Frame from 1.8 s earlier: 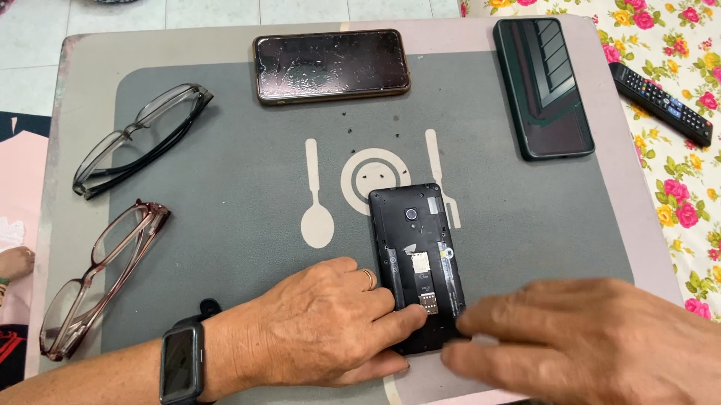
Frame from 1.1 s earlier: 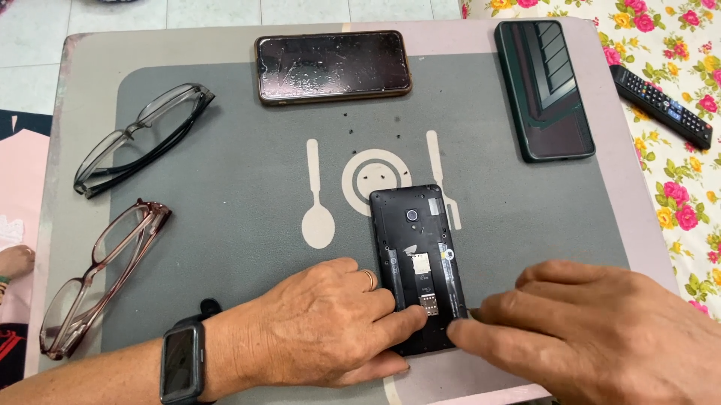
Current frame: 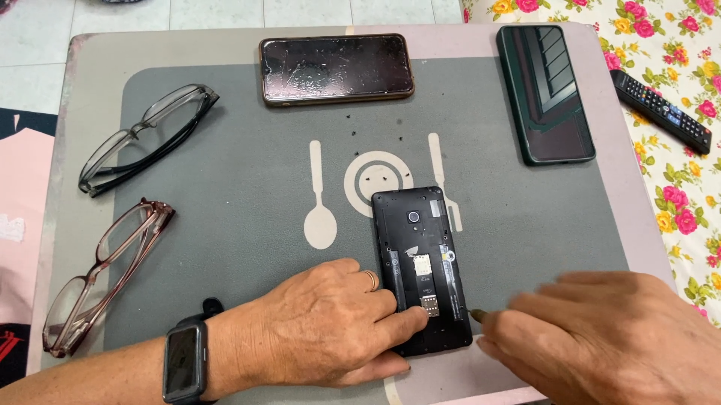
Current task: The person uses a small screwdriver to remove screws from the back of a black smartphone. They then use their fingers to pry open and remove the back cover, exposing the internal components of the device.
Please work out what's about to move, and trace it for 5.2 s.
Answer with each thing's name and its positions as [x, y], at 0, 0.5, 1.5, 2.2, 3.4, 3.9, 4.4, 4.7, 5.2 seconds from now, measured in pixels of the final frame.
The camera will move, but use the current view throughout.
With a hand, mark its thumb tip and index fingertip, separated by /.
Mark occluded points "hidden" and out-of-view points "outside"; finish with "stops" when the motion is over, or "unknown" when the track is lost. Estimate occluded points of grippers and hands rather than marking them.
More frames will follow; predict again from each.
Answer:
small gold screwdriver: [496, 322] hidden hidden hidden hidden hidden hidden hidden [538, 332]
left hand: [407, 364]/[416, 315] [407, 366]/[417, 313] [413, 365]/[419, 314] [409, 365]/[419, 316] [409, 366]/[419, 318] [409, 365]/[419, 316] [410, 366]/[419, 316] [409, 365]/[418, 317] [415, 371]/[416, 341]
right hand: [498, 332]/[508, 339] [485, 327]/[471, 310] [501, 360]/[433, 339] [514, 344]/[464, 306] [514, 369]/[472, 330] [501, 329]/[473, 315] outside/[443, 370] [485, 321]/[458, 297] [536, 322]/[548, 282]

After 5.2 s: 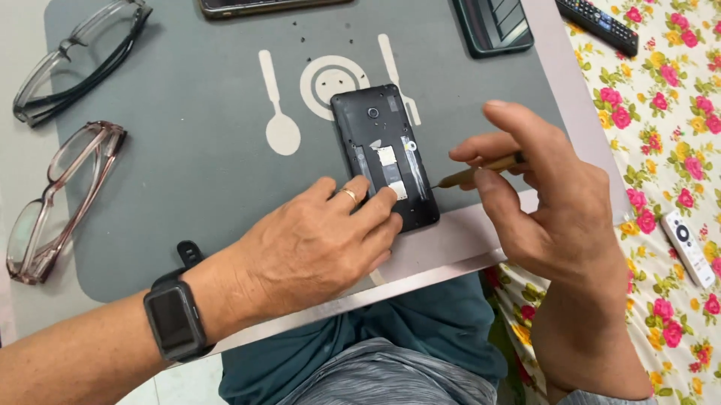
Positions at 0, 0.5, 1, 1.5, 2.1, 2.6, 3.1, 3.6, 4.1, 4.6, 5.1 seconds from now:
small gold screwdriver: [487, 170] [481, 165] [464, 169] [450, 174] [442, 174] [440, 172] [442, 172] [445, 172] [444, 173] [438, 173] [435, 174]
left hand: [390, 243]/[387, 215] [378, 240]/[394, 216] [376, 242]/[391, 216] [370, 245]/[392, 216] [377, 248]/[396, 220] [377, 247]/[396, 220] [379, 243]/[395, 220] [381, 245]/[397, 220] [394, 319]/[397, 226] [395, 305]/[393, 220] [393, 297]/[389, 221]
right hand: [485, 168]/[488, 115] [455, 156]/[464, 121] [460, 168]/[451, 131] [461, 177]/[436, 155] [448, 173]/[436, 146] [448, 154]/[449, 162] [457, 185]/[420, 177] [454, 173]/[433, 160] [464, 166]/[440, 164] [452, 162]/[436, 157] [458, 164]/[426, 159]

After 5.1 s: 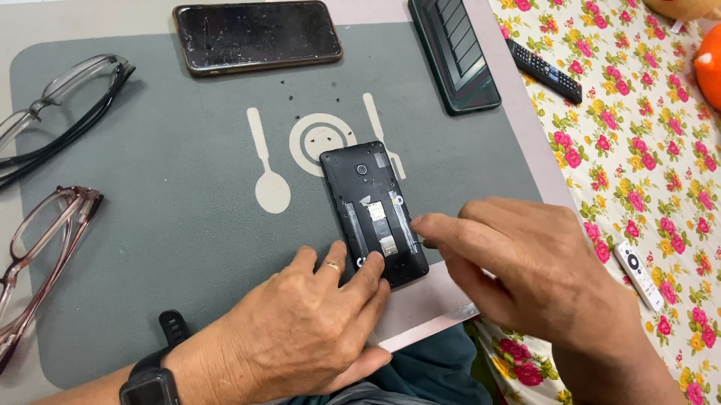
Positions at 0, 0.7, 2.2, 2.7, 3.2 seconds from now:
small gold screwdriver: [431, 244] [452, 239] [442, 240] stops
right hand: [453, 234]/[423, 230] [468, 222]/[439, 221] [456, 230]/[438, 223] [448, 235]/[444, 216] [453, 229]/[438, 219]

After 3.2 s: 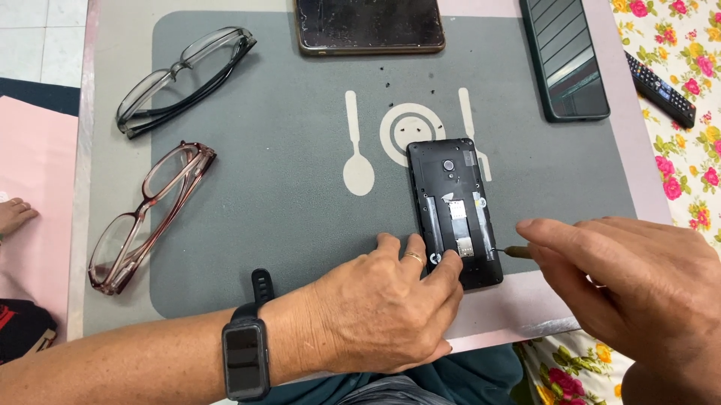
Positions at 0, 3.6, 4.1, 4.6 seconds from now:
small gold screwdriver: [526, 252] [489, 52] [492, 51] [477, 53]
right hand: [543, 241]/[529, 228] [504, 45]/[505, 33] [502, 42]/[503, 30] [490, 46]/[493, 49]

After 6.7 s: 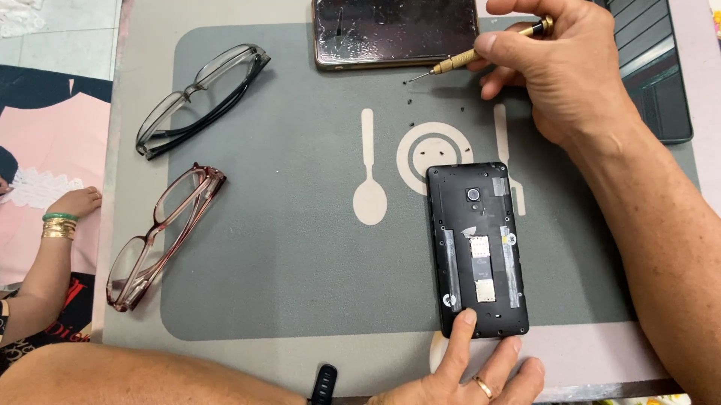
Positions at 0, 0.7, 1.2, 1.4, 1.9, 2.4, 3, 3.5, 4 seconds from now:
small gold screwdriver: [478, 53] [482, 64] [590, 154] [572, 186] [535, 210] [526, 208] stops
tiny black screw: [410, 101] [413, 99] [425, 143] [430, 164] [446, 222] [446, 222] hidden hidden hidden
left hand: [514, 374]/[528, 356] [517, 372]/[531, 355] [517, 397]/[520, 374] [516, 392]/[520, 371] [514, 390]/[528, 367] [519, 397]/[530, 368] outside/[529, 379] outside/[528, 379] outside/[529, 379]
right hand: [476, 44]/[486, 15] [483, 60]/[488, 20] [552, 168]/[587, 77] [558, 204]/[567, 135] [526, 219]/[520, 179] [515, 209]/[512, 178] [519, 216]/[504, 176] stops

